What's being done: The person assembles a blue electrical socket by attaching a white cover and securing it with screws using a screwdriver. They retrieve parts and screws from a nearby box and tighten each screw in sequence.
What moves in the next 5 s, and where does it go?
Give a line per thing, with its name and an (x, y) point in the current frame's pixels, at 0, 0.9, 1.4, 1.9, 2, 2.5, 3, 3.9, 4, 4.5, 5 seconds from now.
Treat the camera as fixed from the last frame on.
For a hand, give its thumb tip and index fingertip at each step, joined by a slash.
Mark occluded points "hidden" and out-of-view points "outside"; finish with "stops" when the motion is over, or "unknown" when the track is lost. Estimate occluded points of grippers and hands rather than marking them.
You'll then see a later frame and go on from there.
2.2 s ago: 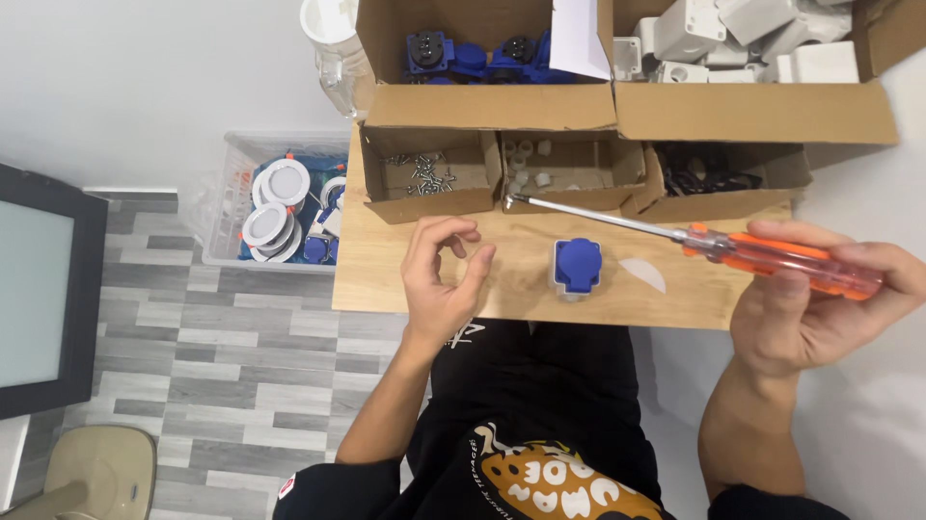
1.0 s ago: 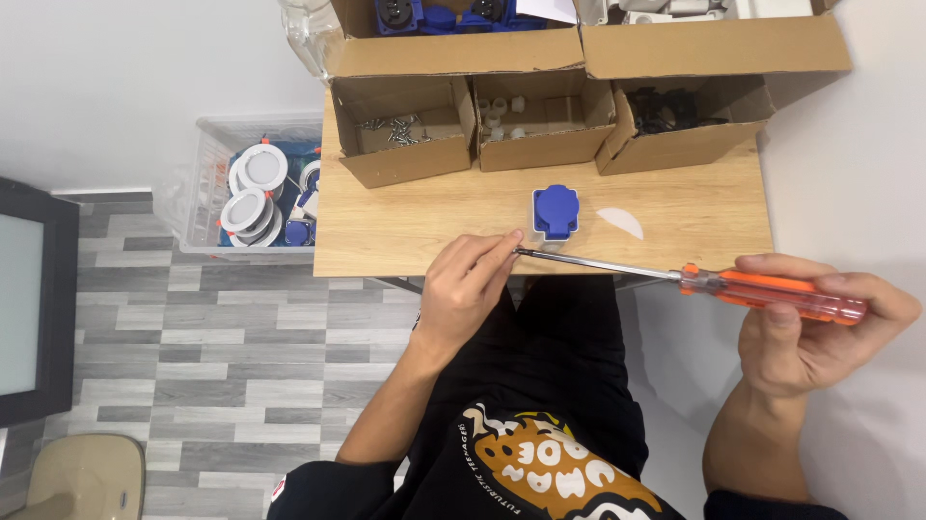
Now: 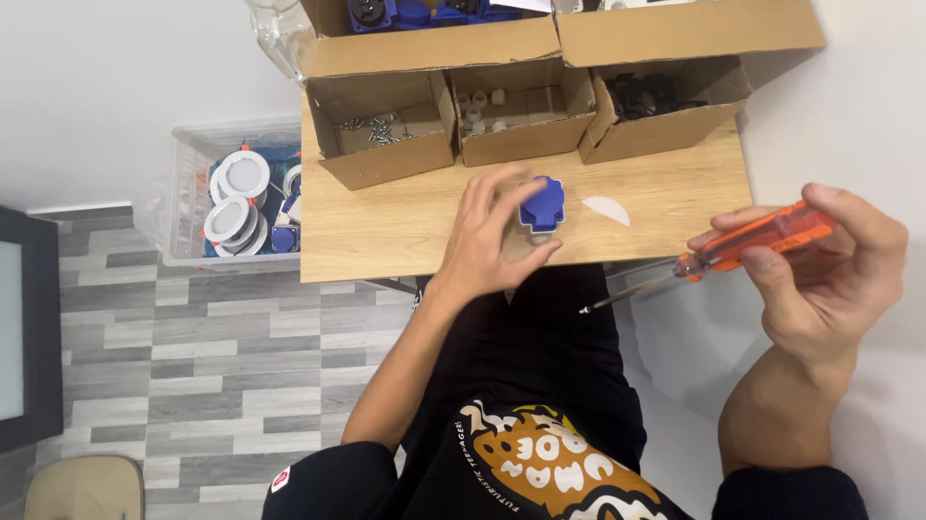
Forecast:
orange-handled screwdriver: (702, 260) (679, 200) (676, 205) (675, 207) (675, 215) (674, 213) (667, 212) (671, 216) stops
blue socket with white housing: (541, 205) (553, 249) stops
small silver screw: (584, 311) (575, 249) stops
left hand: (558, 241)/(543, 182) (570, 278)/(567, 228) stops
right hand: (754, 247)/(814, 198) (724, 196)/(786, 128) (633, 217)/(748, 132) (687, 240)/(736, 130) (672, 255)/(724, 151) (627, 246)/(730, 147) (658, 236)/(719, 146) (632, 235)/(713, 149) (630, 227)/(721, 148) (678, 255)/(719, 162) (610, 236)/(722, 156)

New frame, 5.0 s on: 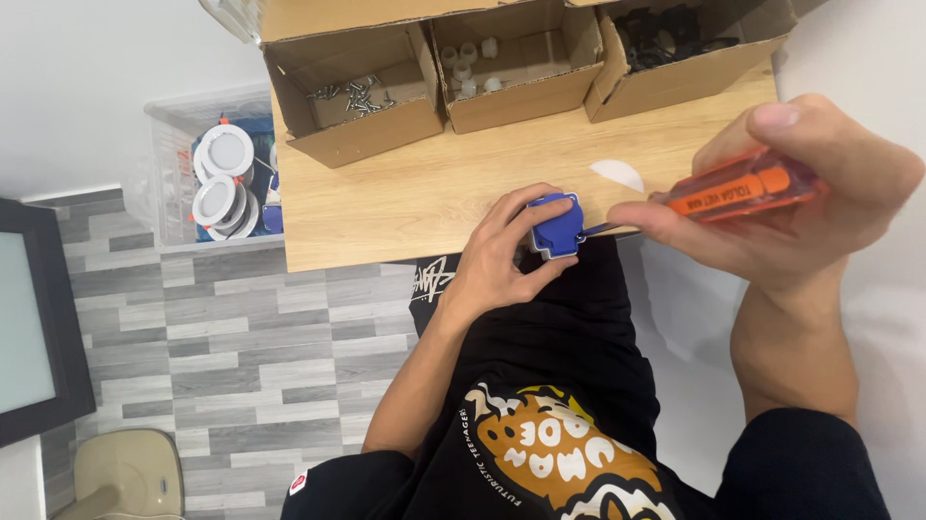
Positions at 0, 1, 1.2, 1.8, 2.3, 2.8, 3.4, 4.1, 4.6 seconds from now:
orange-handled screwdriver: (690, 199) (688, 194) (689, 209) (683, 199) (681, 201) (678, 197) (703, 173) (440, 47) (402, 54)
right hand: (616, 218)/(760, 117) (625, 241)/(744, 119) (704, 237)/(754, 145) (628, 242)/(736, 132) (686, 216)/(729, 135) (671, 222)/(735, 127) (786, 175)/(733, 160) (478, 53)/(490, 9) (428, 62)/(429, 22)

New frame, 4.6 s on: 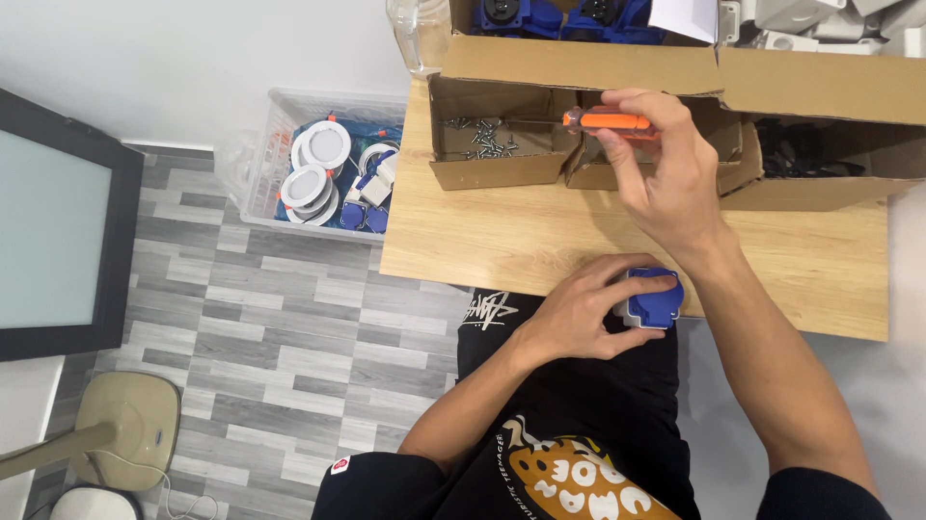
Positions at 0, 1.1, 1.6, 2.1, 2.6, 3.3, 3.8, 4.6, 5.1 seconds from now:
orange-handled screwdriver: (586, 121) (692, 166) (752, 219) (751, 307) (746, 326) (743, 327) (778, 336) (910, 361) (902, 323)
small silver screw: hidden (560, 126) (581, 152) (580, 245) (585, 276) (583, 282) (609, 305) (703, 332) (713, 313)
left hand: (662, 332)/(670, 283) (675, 334)/(670, 262) (583, 258)/(564, 216) (591, 263)/(583, 240) (581, 276)/(582, 269) (582, 292)/(584, 280) (610, 312)/(612, 303) (646, 315)/(685, 290) (670, 332)/(672, 282)
right hand: (604, 133)/(624, 104) (748, 194)/(796, 186) (820, 256)/(882, 252) (835, 349)/(891, 342) (837, 362)/(879, 352) (833, 363)/(872, 353) (872, 364)/outside outside outside

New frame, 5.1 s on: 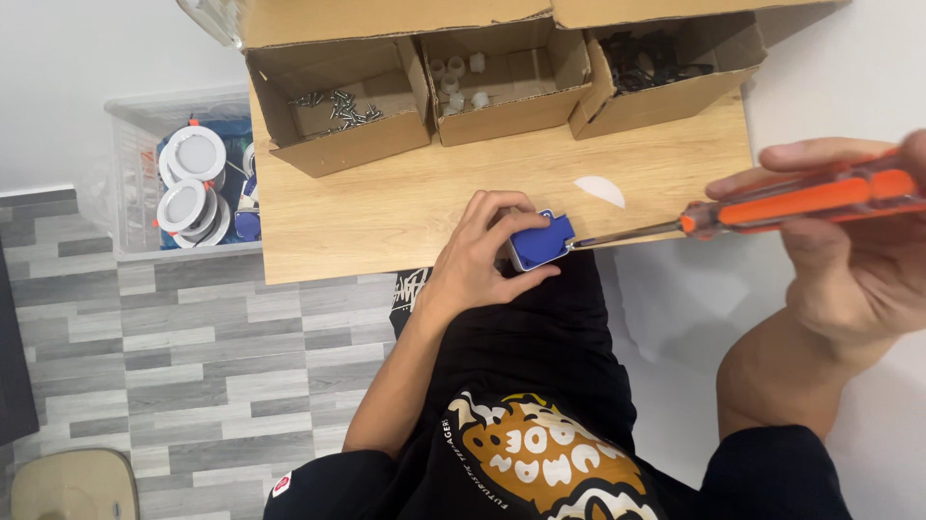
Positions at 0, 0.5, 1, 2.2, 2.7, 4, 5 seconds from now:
orange-handled screwdriver: (731, 214) (706, 213) (686, 203) (679, 208) (685, 226) stops
left hand: (560, 271)/(548, 221) (551, 269)/(550, 224) (551, 273)/(549, 225) (556, 291)/(549, 229) stops
right hand: (807, 209)/(913, 138) (759, 217)/(843, 143) (714, 233)/(795, 133) (644, 245)/(754, 128) (633, 290)/(754, 146) (670, 265)/(760, 164) (653, 261)/(755, 156)

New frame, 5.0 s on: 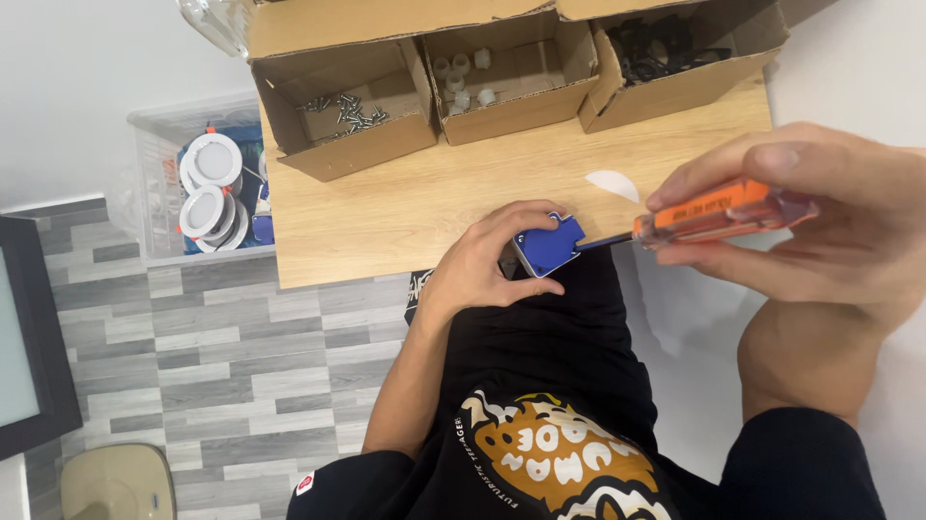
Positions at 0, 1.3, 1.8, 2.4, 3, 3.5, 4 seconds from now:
orange-handled screwdriver: (684, 221) (693, 233) (685, 255) (675, 242) (673, 229) (666, 238) (667, 200)
small silver screw: (574, 248) (579, 249) (580, 251) (581, 251) (581, 249) (584, 246) (593, 239)
right hand: (659, 257)/(758, 147) (599, 247)/(742, 159) (699, 282)/(721, 220) (621, 285)/(713, 189) (635, 274)/(719, 172) (660, 271)/(696, 195) (612, 247)/(723, 138)

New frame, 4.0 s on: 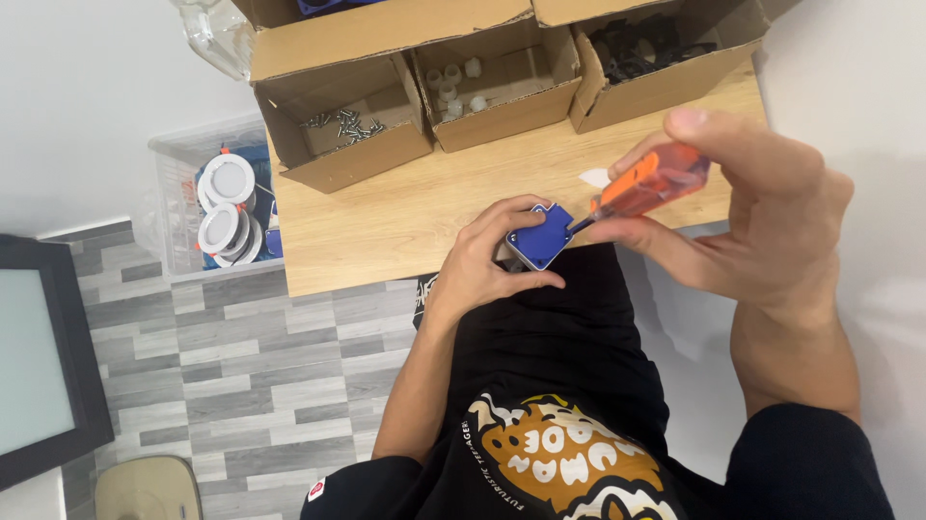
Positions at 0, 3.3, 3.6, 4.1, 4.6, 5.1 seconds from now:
orange-handled screwdriver: (637, 191) (541, 92) (605, 135) (664, 189) (686, 212) (692, 212)
blue socket with white housing: (540, 237) (521, 223) stops
small silver screw: hidden (365, 101) (418, 130) (468, 167) (489, 186) (495, 187)
left hand: (563, 286)/(545, 219) (264, 268)/(277, 281) (342, 259)/(343, 249) (390, 302)/(374, 288) (389, 318)/(388, 304) (393, 336)/(390, 310)
right hand: (590, 240)/(681, 128) (595, 100)/(680, 53) (666, 146)/(749, 103) (736, 207)/(751, 179) (763, 232)/(758, 210) (772, 233)/(779, 213)

